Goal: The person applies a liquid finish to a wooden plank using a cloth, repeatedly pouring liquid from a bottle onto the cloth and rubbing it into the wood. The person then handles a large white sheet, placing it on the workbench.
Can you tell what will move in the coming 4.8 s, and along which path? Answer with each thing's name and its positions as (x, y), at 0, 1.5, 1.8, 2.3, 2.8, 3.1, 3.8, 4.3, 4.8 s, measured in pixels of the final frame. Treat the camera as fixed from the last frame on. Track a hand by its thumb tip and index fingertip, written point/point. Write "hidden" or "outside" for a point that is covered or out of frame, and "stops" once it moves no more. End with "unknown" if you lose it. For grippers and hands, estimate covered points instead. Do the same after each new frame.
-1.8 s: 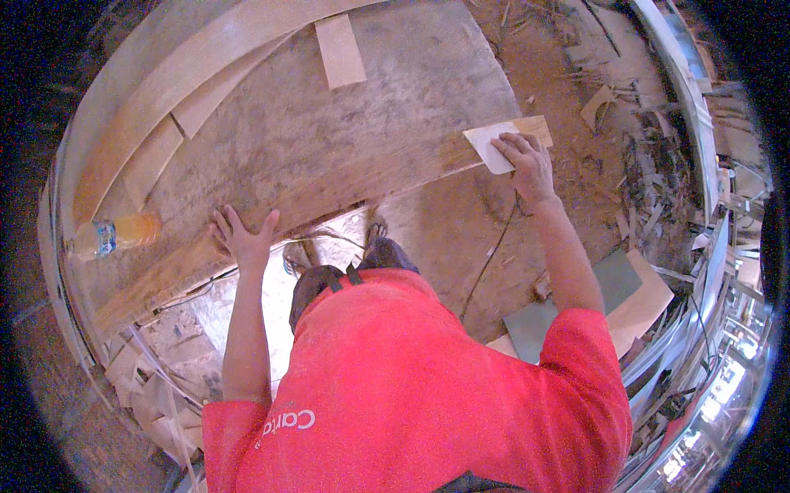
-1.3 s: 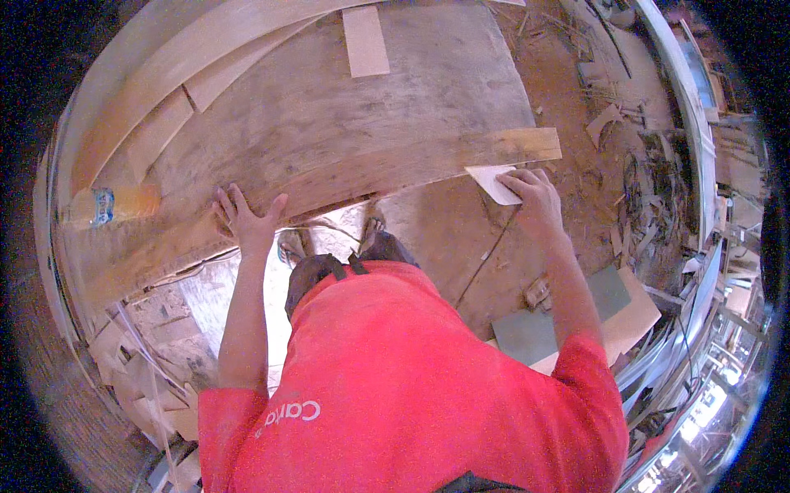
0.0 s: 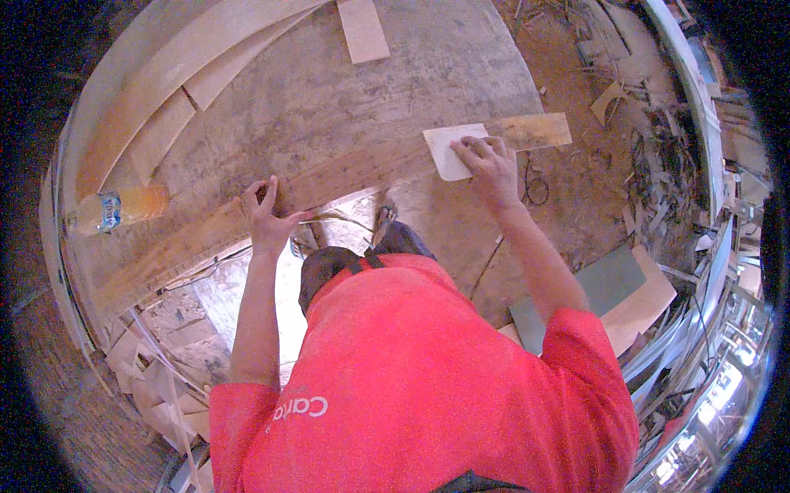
white rectangular spreader card: (456, 150) (453, 173) (423, 160) (410, 184) (402, 195) (401, 178) (402, 161) (376, 185) (375, 225)
left hand: (307, 216)/(277, 175) (311, 217)/(279, 179) (314, 217)/(281, 178) (319, 218)/(285, 179) (319, 216)/(284, 178) (319, 216)/(284, 177) (263, 248)/(232, 207) (258, 243)/(247, 214) (259, 244)/(242, 218)
right hand: (476, 164)/(455, 143) (474, 192)/(454, 167) (445, 178)/(422, 153) (437, 205)/(411, 177) (427, 215)/(402, 189) (422, 201)/(401, 171) (422, 175)/(424, 165) (400, 210)/(381, 183) (392, 235)/(379, 221)

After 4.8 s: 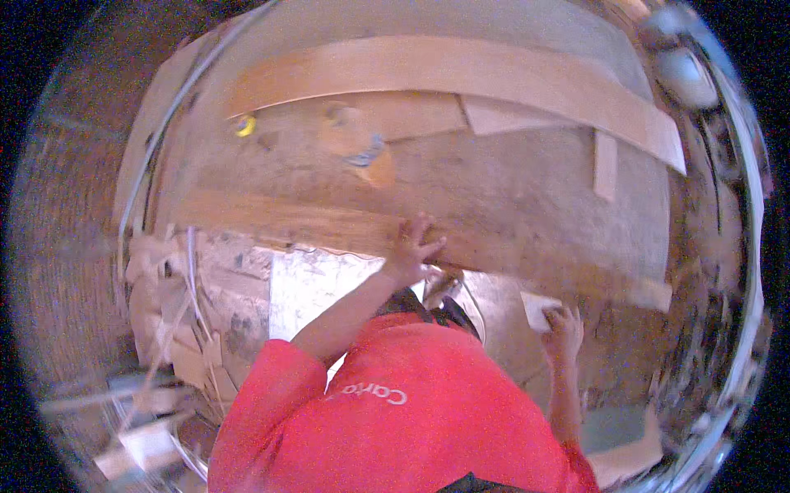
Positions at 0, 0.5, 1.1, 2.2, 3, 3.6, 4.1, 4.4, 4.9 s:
white rectangular spreader card: (541, 311) (568, 266) (513, 268) (467, 257) (459, 259) (463, 255) (485, 268) (550, 271) (621, 317)
plastic bottle of amber liquid: (360, 148) (370, 138) (414, 134) (425, 159) (408, 161) (400, 169) (423, 198) (441, 161) (427, 152)
left hand: (438, 270)/(442, 241) (406, 178)/(354, 138) (410, 166)/(407, 117) (413, 146)/(426, 143) (393, 140)/(411, 138) (387, 167)/(412, 145) (413, 209)/(426, 187) (455, 191)/(445, 150) (439, 182)/(416, 142)
right hand: (548, 324)/(546, 310) (564, 289)/(572, 276) (519, 277)/(522, 258) (489, 256)/(463, 254) (482, 258)/(457, 249) (488, 255)/(464, 246) (504, 265)/(493, 253) (565, 288)/(561, 271) (617, 346)/(630, 331)

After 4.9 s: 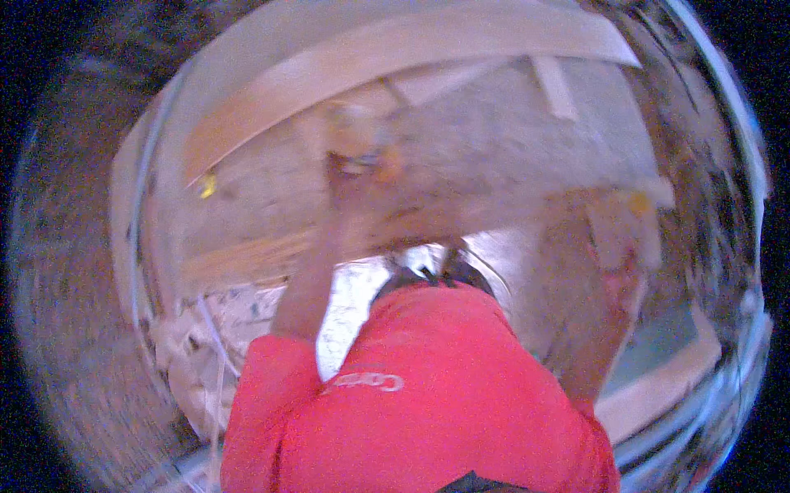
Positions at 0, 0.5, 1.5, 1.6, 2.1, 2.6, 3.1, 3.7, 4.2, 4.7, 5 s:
white rectangular spreader card: (623, 228) (545, 216) (522, 219) (522, 220) (528, 228) (499, 219) (501, 222) (562, 213) (559, 215) (454, 235) (434, 232)
left hand: (391, 167)/(355, 139) (375, 207)/(347, 177) (368, 260)/(361, 225) (367, 260)/(362, 226) (369, 260)/(362, 227) (370, 260)/(362, 227) (370, 259)/(363, 227) (367, 261)/(360, 226) (364, 261)/(356, 225) (340, 267)/(326, 225) (336, 263)/(332, 230)
right hand: (630, 258)/(638, 238) (555, 240)/(542, 210) (537, 241)/(522, 214) (537, 239)/(522, 212) (537, 252)/(525, 222) (514, 242)/(498, 215) (511, 241)/(497, 218) (569, 235)/(563, 210) (573, 231)/(562, 213) (474, 257)/(457, 229) (451, 253)/(433, 228)

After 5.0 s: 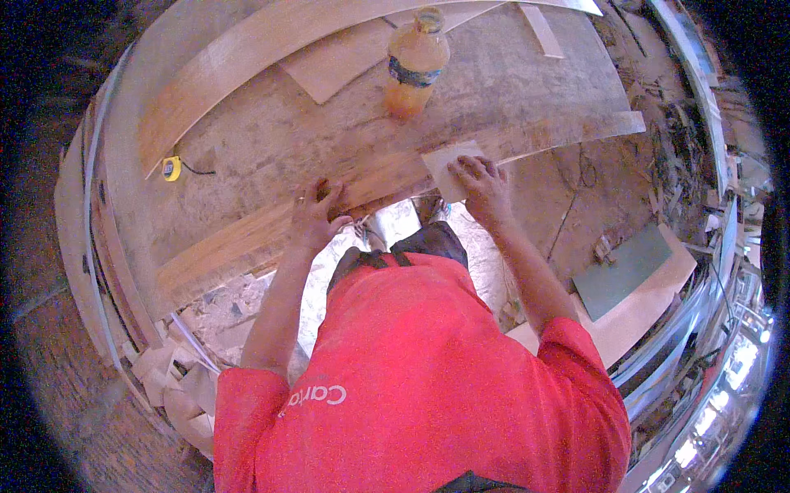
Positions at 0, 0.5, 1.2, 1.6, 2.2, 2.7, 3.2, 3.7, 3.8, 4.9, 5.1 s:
white rectangular spreader card: (453, 169) (453, 163) (484, 155) (495, 184) (517, 146) (498, 160) (497, 141) (442, 199) (453, 175) (469, 211) (513, 242)
plastic bottle of amber liquid: (416, 65) (416, 65) (416, 65) (416, 65) (416, 65) (416, 65) (416, 65) (416, 65) (416, 65) (416, 65) (383, 66)
left hand: (348, 220)/(338, 184) (339, 219)/(335, 191) (333, 224)/(327, 194) (336, 223)/(331, 195) (347, 216)/(343, 189) (352, 216)/(348, 188) (342, 218)/(337, 190) (337, 212)/(328, 185) (336, 214)/(329, 189) (368, 134)/(332, 73) (394, 106)/(372, 50)
right hand: (472, 187)/(453, 164) (468, 182)/(451, 161) (499, 174)/(483, 150) (512, 201)/(495, 177) (530, 168)/(521, 147) (518, 185)/(504, 162) (518, 158)/(515, 154) (475, 199)/(462, 192) (479, 183)/(463, 172) (464, 228)/(469, 211) (509, 261)/(511, 239)

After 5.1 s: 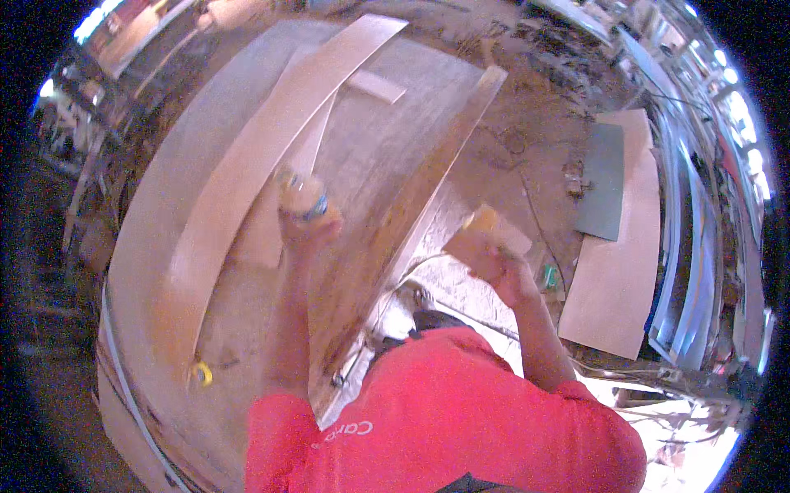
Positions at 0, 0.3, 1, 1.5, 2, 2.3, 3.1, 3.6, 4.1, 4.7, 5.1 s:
white rectangular spreader card: (486, 240) (492, 237) (414, 204) (382, 256) (373, 298) (366, 307) (352, 306) (362, 293) (388, 286) (403, 246) (400, 250)
plastic bottle of amber liquid: (305, 200) (295, 205) (270, 263) (265, 303) (213, 334) (202, 336) (224, 328) (248, 338) (257, 310) stops
left hand: (334, 221)/(290, 193) (313, 213)/(286, 199) (286, 281)/(246, 253) (260, 319)/(247, 294) (235, 308)/(229, 303) (225, 312)/(218, 303) (231, 320)/(228, 306) (249, 345)/(240, 323) (283, 312)/(253, 305) (278, 313)/(236, 314) (305, 357)/(266, 354)
right hand: (495, 255)/(484, 240) (502, 245)/(488, 231) (424, 207)/(399, 203) (391, 246)/(373, 254) (379, 274)/(366, 294) (370, 283)/(357, 305) (359, 287)/(344, 302) (369, 271)/(355, 290) (408, 277)/(392, 278) (421, 243)/(398, 242) (422, 251)/(398, 248)

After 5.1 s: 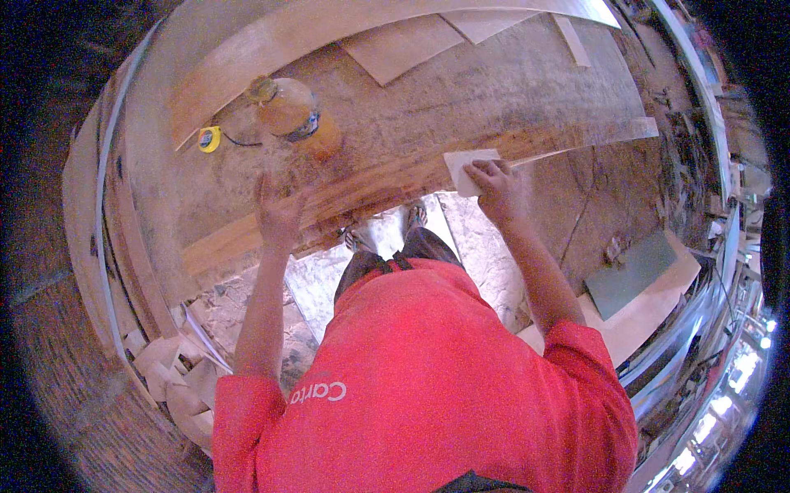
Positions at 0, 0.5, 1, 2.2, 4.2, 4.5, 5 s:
white rectangular spreader card: (472, 170) (460, 165) (460, 171) (483, 176) (424, 178) (425, 194) (341, 210)
left hand: (310, 195)/(275, 167) (298, 232)/(265, 214) (300, 231)/(264, 213) (296, 235)/(266, 217) (299, 236)/(264, 218) (300, 232)/(267, 214) (278, 241)/(247, 221)
right hand: (488, 187)/(472, 167) (482, 181)/(463, 162) (475, 184)/(458, 168) (506, 189)/(489, 173) (438, 190)/(423, 175) (440, 204)/(424, 191) (362, 225)/(337, 202)

